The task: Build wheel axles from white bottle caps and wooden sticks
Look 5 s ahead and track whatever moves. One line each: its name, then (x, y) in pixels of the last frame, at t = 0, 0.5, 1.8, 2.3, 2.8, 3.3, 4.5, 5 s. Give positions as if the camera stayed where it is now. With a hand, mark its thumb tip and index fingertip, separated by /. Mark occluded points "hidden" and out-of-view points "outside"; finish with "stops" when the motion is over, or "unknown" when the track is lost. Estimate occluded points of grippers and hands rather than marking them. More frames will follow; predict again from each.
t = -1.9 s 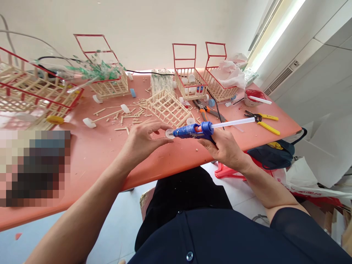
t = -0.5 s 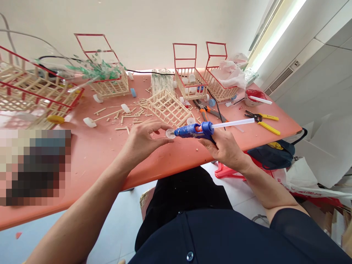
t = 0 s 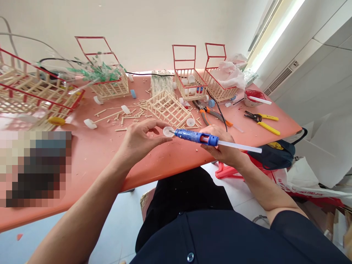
blue hot glue gun: (199, 137) (236, 105) (222, 120) stops
white bottle cap: (168, 132) (162, 124) (128, 104) (138, 109) (153, 117) (167, 146) stops
wooden stick: hidden (161, 139) (148, 145) (152, 155) (195, 104) (180, 120) (168, 131) (167, 132)
left hand: (173, 136)/(170, 129) (169, 128)/(163, 121) (139, 108)/(128, 97) (146, 112)/(140, 104) (158, 123)/(154, 113) (168, 147)/(169, 141) (167, 146)/(167, 144) (168, 146)/(167, 145)
right hand: (199, 145)/(197, 137) (235, 113)/(238, 94) (161, 139)/(161, 144) (161, 145)/(164, 150) (180, 123)/(180, 123) (170, 132)/(172, 134) (166, 142)/(169, 144) (165, 143)/(168, 144)

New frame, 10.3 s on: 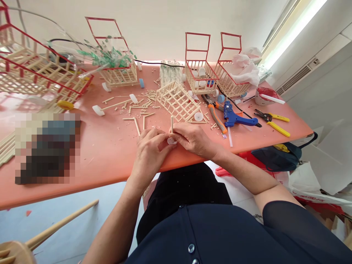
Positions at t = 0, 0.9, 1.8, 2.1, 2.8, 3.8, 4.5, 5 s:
white bottle cap: (172, 140) (173, 125) (160, 107) (158, 109) (160, 111) stops
wooden stick: (172, 126) (193, 112) (183, 110) (182, 113) stops
left hand: (173, 139)/(174, 140) (175, 132)/(169, 120) (165, 108)/(165, 108) (164, 110)/(163, 110) (157, 108)/(161, 113) (159, 110)/(160, 112) (161, 112)/(162, 113) (161, 112)/(162, 114)
right hand: (170, 134)/(180, 140) (180, 120)/(177, 122) (169, 110)/(162, 114) (168, 113)/(161, 115) (169, 114)/(164, 115) (167, 116)/(160, 117) (170, 114)/(161, 116) (170, 115)/(161, 116)

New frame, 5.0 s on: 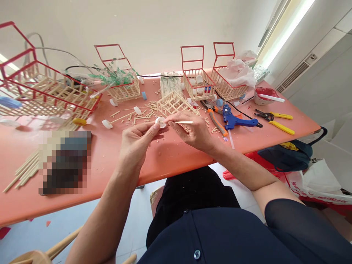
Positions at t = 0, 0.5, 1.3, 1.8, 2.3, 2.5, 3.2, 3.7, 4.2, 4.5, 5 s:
white bottle cap: (161, 122) (160, 123) (160, 123) (171, 112) (175, 111) (169, 116) (162, 127) (163, 127) (161, 125) (157, 117) (163, 85)
wooden stick: (179, 122) (178, 125) (179, 123) (190, 103) (190, 105) (189, 105) (178, 124) (178, 124) (176, 123) (176, 122) (183, 108)
left hand: (161, 121)/(163, 123) (160, 121)/(162, 123) (159, 121)/(161, 122) (155, 118)/(157, 120) (159, 122)/(157, 126) (159, 122)/(160, 122) (166, 124)/(167, 127) (165, 125)/(167, 128) (134, 119)/(136, 115) (130, 124)/(133, 119) (162, 110)/(164, 114)
right hand: (170, 123)/(162, 125) (170, 125)/(161, 127) (170, 124)/(166, 126) (180, 98)/(178, 108) (182, 92)/(182, 107) (180, 99)/(180, 110) (168, 128)/(166, 128) (169, 128)/(166, 127) (170, 125)/(168, 125) (173, 123)/(165, 121) (183, 115)/(168, 105)

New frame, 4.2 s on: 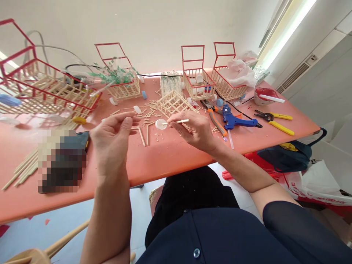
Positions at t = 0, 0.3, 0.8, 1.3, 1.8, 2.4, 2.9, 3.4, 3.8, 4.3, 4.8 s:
white bottle cap: (161, 125) (157, 116) (163, 85) (200, 51) (210, 46) (209, 46) (192, 55) (189, 58) (188, 59) (182, 63) (177, 67)
wooden stick: (176, 122) (176, 122) (183, 108) (211, 80) (217, 75) (215, 77) (203, 82) (201, 83) (199, 84) (196, 87) (193, 90)
white bottle cap with green label: hidden hidden hidden (200, 122) (199, 122) (197, 130) (181, 148) (167, 138) (161, 136) stops
left hand: (134, 118)/(136, 114) (130, 124)/(133, 119) (162, 110)/(164, 114) (186, 130)/(189, 132) (192, 130)/(196, 132) (189, 137)/(193, 140) (180, 151)/(176, 141) (169, 140)/(173, 135) (159, 133)/(169, 132) (158, 135)/(168, 132) (163, 137)/(166, 136)
right hand: (170, 124)/(168, 125) (173, 123)/(165, 121) (183, 114)/(168, 105) (216, 90)/(201, 69) (217, 87)/(213, 62) (187, 103)/(193, 70) (209, 89)/(204, 71) (203, 89)/(200, 77) (201, 90)/(199, 78) (198, 92)/(196, 80) (195, 92)/(190, 83)

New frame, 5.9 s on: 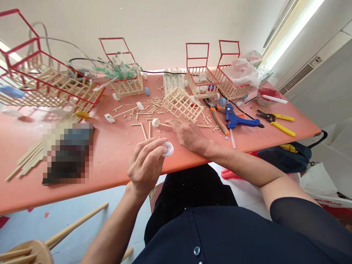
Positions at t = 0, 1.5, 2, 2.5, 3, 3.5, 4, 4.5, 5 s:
white bottle cap: (156, 122) hidden (151, 132) (151, 132) (151, 132) (151, 132) (151, 132) hidden hidden
wooden stick: (169, 126) hidden hidden hidden (182, 137) stops
white bottle cap with green label: (167, 149) (166, 132) (165, 133) (167, 129) (170, 121) (171, 120) (171, 120) (174, 117) (171, 116)
left hand: (169, 151)/(167, 152) (167, 133)/(168, 135) (164, 138)/(164, 138) (169, 129)/(167, 131) (175, 123)/(170, 124) (177, 126)/(171, 120) (178, 123)/(171, 121) (179, 120)/(171, 121) (172, 119)/(169, 117)
right hand: (176, 129)/(165, 126) (161, 136)/(171, 135) (158, 137)/(169, 136) (162, 131)/(171, 131) (168, 124)/(175, 126) (167, 121)/(177, 127) (168, 121)/(176, 127) (171, 113)/(176, 117) (171, 118)/(174, 119)

